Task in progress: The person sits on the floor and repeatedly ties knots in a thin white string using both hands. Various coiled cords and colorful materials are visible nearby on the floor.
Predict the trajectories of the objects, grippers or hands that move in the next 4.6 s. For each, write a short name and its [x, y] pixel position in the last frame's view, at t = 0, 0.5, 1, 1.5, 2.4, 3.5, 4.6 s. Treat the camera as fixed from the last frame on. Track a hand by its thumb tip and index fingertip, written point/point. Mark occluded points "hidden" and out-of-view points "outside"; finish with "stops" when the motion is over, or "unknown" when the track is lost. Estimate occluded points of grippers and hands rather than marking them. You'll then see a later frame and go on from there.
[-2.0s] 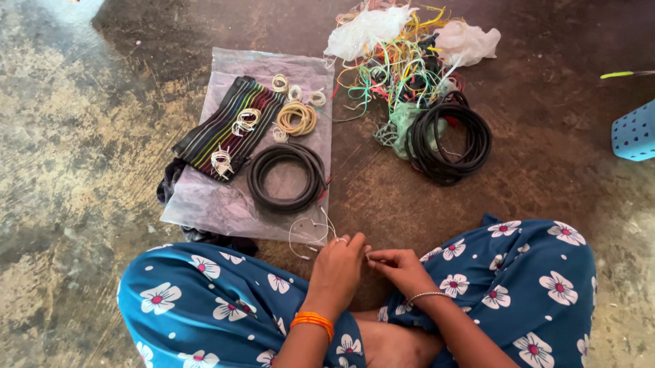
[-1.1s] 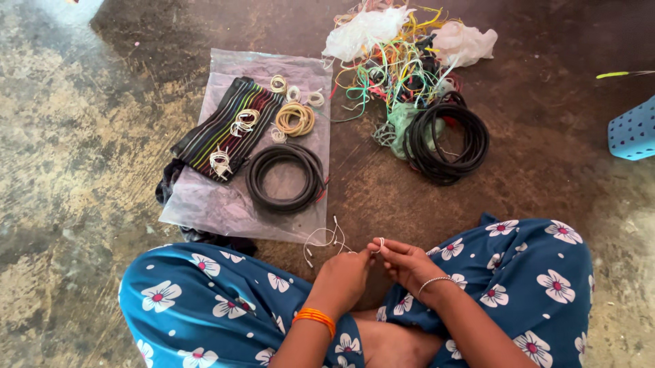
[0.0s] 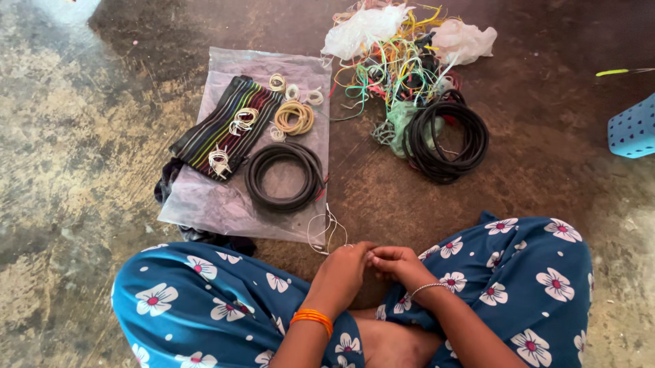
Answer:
long thin white string: [330, 233] [336, 236] [335, 238] [337, 237] [347, 242] [363, 242] [377, 242]
left hand: [370, 254]/[373, 246] [369, 251]/[363, 249] [369, 252]/[359, 254] [367, 252]/[363, 250] [366, 250]/[363, 250] [379, 267]/[374, 266] [378, 262]/[374, 251]
right hand: [376, 260]/[369, 260] [377, 254]/[370, 253] [377, 255]/[369, 252] [376, 257]/[370, 254] [375, 263]/[368, 254] [392, 242]/[388, 233] [380, 251]/[378, 242]

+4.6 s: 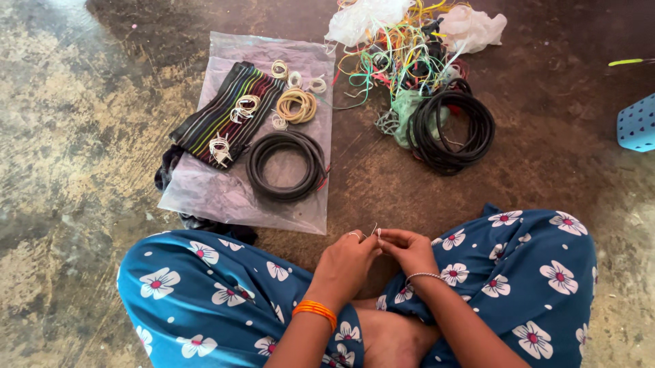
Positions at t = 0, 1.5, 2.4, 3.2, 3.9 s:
long thin white string: [377, 233] [373, 238] [393, 230] [372, 241] [363, 244]
left hand: [377, 253]/[374, 242] [364, 238]/[360, 232] [372, 265]/[373, 259] [364, 245]/[364, 238] [360, 234]/[358, 231]
right hand: [380, 242]/[378, 233] [389, 229]/[372, 231] [401, 227]/[396, 218] [375, 241]/[371, 234] [371, 248]/[363, 245]

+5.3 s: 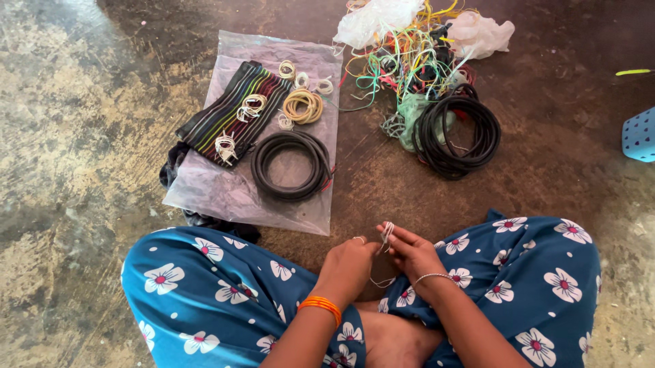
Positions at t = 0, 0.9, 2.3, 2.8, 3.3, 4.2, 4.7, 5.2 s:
long thin white string: [387, 233] [368, 249] [368, 263] [379, 247] [377, 233] [370, 239] [369, 254] [364, 255]
left hand: [368, 254]/[378, 248] [369, 239]/[368, 241] [365, 237]/[366, 244] [369, 240]/[367, 238] [367, 246]/[367, 244] [362, 248]/[362, 251] [369, 247]/[368, 249] [367, 246]/[364, 235]
right hand: [390, 237]/[383, 227] [372, 253]/[366, 248] [369, 257]/[363, 266] [389, 239]/[379, 243] [409, 220]/[374, 224] [376, 257]/[369, 232] [368, 261]/[364, 254] [371, 257]/[363, 253]

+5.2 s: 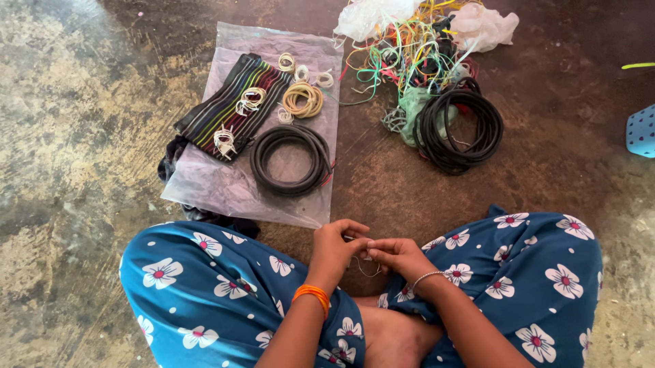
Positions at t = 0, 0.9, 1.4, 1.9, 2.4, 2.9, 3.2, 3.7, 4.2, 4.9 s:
long thin white string: [364, 250] [377, 239] [382, 238] [417, 214] [394, 221] [384, 254] [384, 236] [385, 229] [362, 221] [366, 231]
short white string piece: [368, 275] [368, 275] [368, 275] [368, 275] [369, 243] [341, 216] stops
left hand: [368, 241]/[365, 230] [370, 240]/[372, 234] [372, 240]/[376, 234] [350, 224]/[345, 212] [357, 244]/[365, 238] [382, 247]/[375, 229] [393, 251]/[386, 231] [360, 217]/[366, 215] [325, 206]/[334, 207] [344, 210]/[354, 215]
right hand: [372, 252]/[364, 248] [380, 241]/[371, 236] [384, 238]/[377, 236] [421, 219]/[414, 210] [398, 231]/[391, 221] [389, 232]/[385, 248] [395, 234]/[384, 234] [399, 228]/[392, 222] [389, 235]/[395, 233] [379, 237]/[379, 233]

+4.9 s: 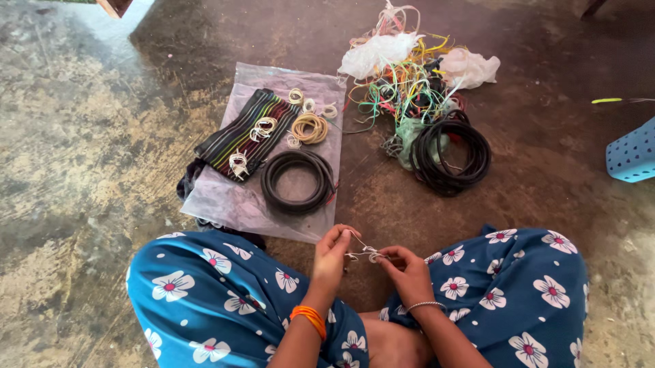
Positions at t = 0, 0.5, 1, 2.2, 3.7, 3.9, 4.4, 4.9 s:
long thin white string: [367, 252] [409, 237] [386, 253] [383, 261] [390, 248] [391, 248] [397, 257] [378, 250]
left hand: [346, 232]/[356, 237] [364, 241]/[366, 234] [385, 263]/[377, 254] [380, 254]/[381, 251] [360, 252]/[358, 237] [357, 253]/[355, 248] [386, 247]/[382, 228] [368, 241]/[368, 240]
right hand: [379, 259]/[380, 255] [431, 238]/[424, 237] [396, 253]/[393, 248] [401, 250]/[397, 244] [423, 245]/[426, 228] [425, 243]/[426, 226] [428, 237]/[406, 221] [407, 251]/[403, 228]

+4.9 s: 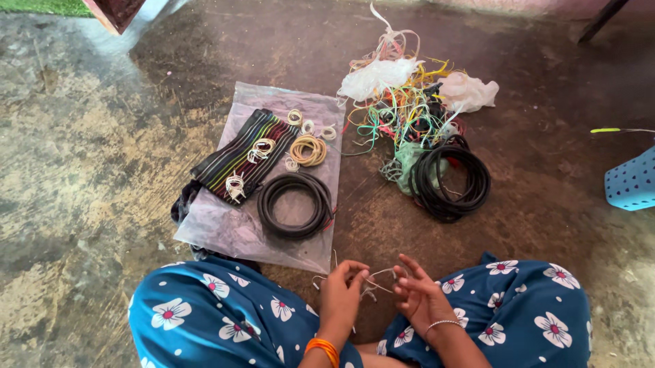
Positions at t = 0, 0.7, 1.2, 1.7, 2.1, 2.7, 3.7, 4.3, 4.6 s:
long thin white string: [376, 281] [391, 275] [374, 282] [386, 289] [389, 281] [381, 279] [389, 273] [394, 277] [384, 273]
left hand: [365, 273]/[365, 271] [375, 274]/[369, 266] [351, 268]/[367, 291] [346, 270]/[363, 287] [346, 266]/[365, 269] [358, 270]/[343, 256] [355, 268]/[358, 273] [372, 277]/[369, 292] [333, 261]/[348, 277]
right hand: [405, 283]/[401, 258] [410, 271]/[420, 247] [389, 285]/[398, 270] [403, 275]/[404, 276] [411, 265]/[406, 265] [407, 271]/[390, 267] [418, 260]/[414, 251] stops

